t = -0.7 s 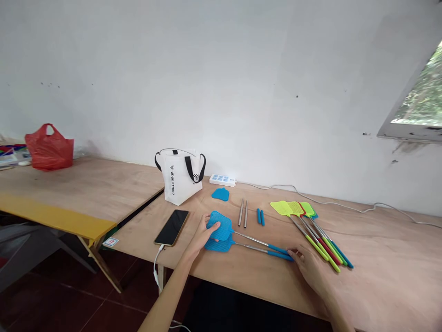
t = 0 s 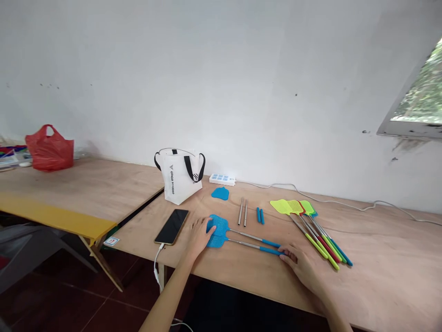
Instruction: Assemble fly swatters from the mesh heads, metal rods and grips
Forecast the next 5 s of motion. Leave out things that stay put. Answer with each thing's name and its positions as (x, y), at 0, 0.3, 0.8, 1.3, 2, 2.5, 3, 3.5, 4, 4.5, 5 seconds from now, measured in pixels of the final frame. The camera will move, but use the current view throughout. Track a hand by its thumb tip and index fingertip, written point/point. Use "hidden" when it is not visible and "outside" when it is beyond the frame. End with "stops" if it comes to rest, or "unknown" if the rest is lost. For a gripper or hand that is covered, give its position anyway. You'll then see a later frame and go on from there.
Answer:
blue fly swatter: (245, 235) (244, 234) (244, 234) (244, 234) (244, 234) (244, 234) (244, 234) (244, 234) (244, 234) (244, 234) (247, 226)
left hand: (214, 225)/(213, 220) (212, 226)/(213, 219) (212, 226)/(213, 220) (212, 226)/(213, 220) (212, 226)/(213, 220) (212, 226)/(213, 220) (212, 226)/(213, 220) (212, 226)/(213, 220) (212, 226)/(213, 220) (212, 226)/(213, 220) (216, 220)/(213, 209)
right hand: (281, 253)/(279, 253) (286, 246)/(284, 249) (289, 249)/(284, 248) (289, 249)/(285, 248) (289, 250)/(284, 247) (289, 249)/(285, 247) (289, 250)/(284, 248) (289, 250)/(284, 247) (289, 249)/(284, 247) (285, 248)/(283, 251) (291, 242)/(291, 241)

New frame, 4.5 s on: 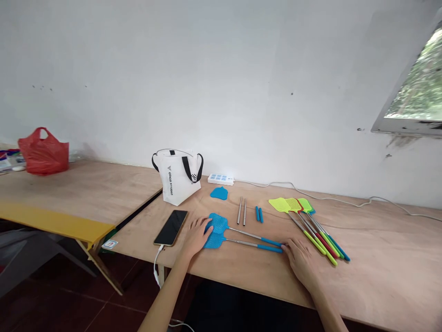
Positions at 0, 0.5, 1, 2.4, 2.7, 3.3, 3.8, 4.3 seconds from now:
blue fly swatter: (243, 233) (246, 225) (244, 231) (255, 235) (260, 241) (254, 237) (252, 250) (249, 250)
left hand: (211, 226)/(213, 220) (215, 221)/(212, 210) (230, 232)/(228, 232) (219, 231)/(215, 234) (220, 232)/(217, 235) (220, 232)/(217, 235) (248, 247)/(246, 250) (248, 251)/(242, 250)
right hand: (284, 246)/(282, 249) (290, 240)/(290, 239) (296, 239)/(294, 240) (314, 246)/(313, 246) (321, 254)/(325, 262) (312, 251)/(316, 253) (269, 253)/(273, 263) (264, 257)/(266, 260)

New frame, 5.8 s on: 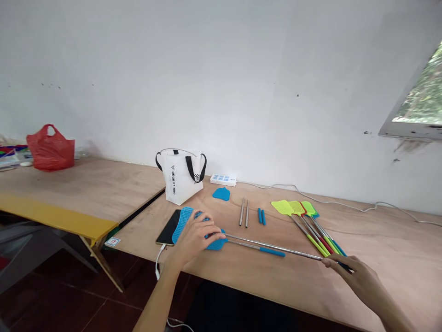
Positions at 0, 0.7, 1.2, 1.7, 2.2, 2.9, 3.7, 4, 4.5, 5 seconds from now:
blue fly swatter: (264, 245) (265, 244) (265, 244) (264, 245) (264, 245) (265, 249) (250, 254) stops
left hand: (226, 235)/(221, 239) (228, 236)/(223, 239) (227, 235)/(221, 239) (226, 236)/(219, 240) (227, 236)/(219, 239) (245, 243)/(238, 245) (249, 251)/(243, 254) (250, 253)/(243, 254) (251, 257)/(243, 255) (251, 257)/(243, 256)
right hand: (324, 259)/(324, 262) (328, 258)/(328, 260) (327, 258)/(328, 260) (324, 257)/(326, 263) (325, 257)/(327, 262) (310, 256)/(315, 265) (263, 258)/(269, 269) stops

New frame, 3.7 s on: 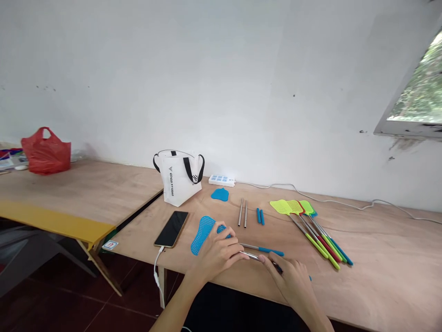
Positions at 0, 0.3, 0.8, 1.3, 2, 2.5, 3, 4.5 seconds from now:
blue fly swatter: (249, 255) (249, 255) (247, 255) (247, 255) (247, 255) (247, 256) (247, 255) (256, 241)
left hand: (247, 252)/(242, 255) (249, 253)/(242, 255) (250, 258)/(242, 256) (250, 258)/(242, 256) (249, 257)/(242, 256) (247, 257)/(242, 256) (250, 258)/(242, 256) (221, 236)/(215, 240)
right hand: (261, 258)/(268, 270) (263, 260)/(268, 268) (262, 261)/(267, 268) (262, 260)/(268, 269) (262, 261)/(268, 269) (262, 261)/(269, 270) (262, 261)/(269, 270) (315, 251)/(319, 254)

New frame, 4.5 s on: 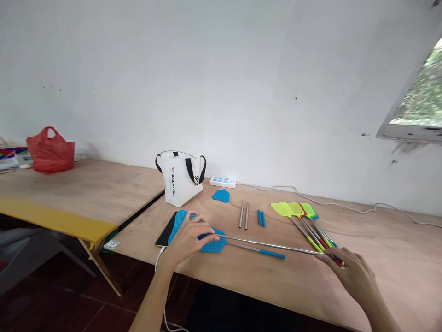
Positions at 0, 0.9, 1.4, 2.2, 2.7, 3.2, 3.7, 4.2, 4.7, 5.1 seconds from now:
blue fly swatter: (257, 243) (264, 246) (261, 244) (267, 246) (261, 260) (251, 254) (257, 245) (260, 244) (258, 248) (253, 257)
left hand: (222, 237)/(216, 241) (227, 238)/(220, 243) (225, 237)/(218, 240) (216, 234)/(211, 238) (257, 252)/(248, 256) (250, 251)/(241, 254) (239, 242)/(232, 245) (231, 236)/(223, 241) (237, 241)/(229, 244) (255, 255)/(247, 257)
right hand: (317, 254)/(320, 257) (326, 259)/(332, 263) (324, 256)/(330, 260) (345, 266)/(351, 267) (283, 259)/(294, 271) (265, 258)/(274, 268) (298, 253)/(302, 257) (319, 254)/(321, 259) (305, 251)/(321, 275) (271, 254)/(267, 249)

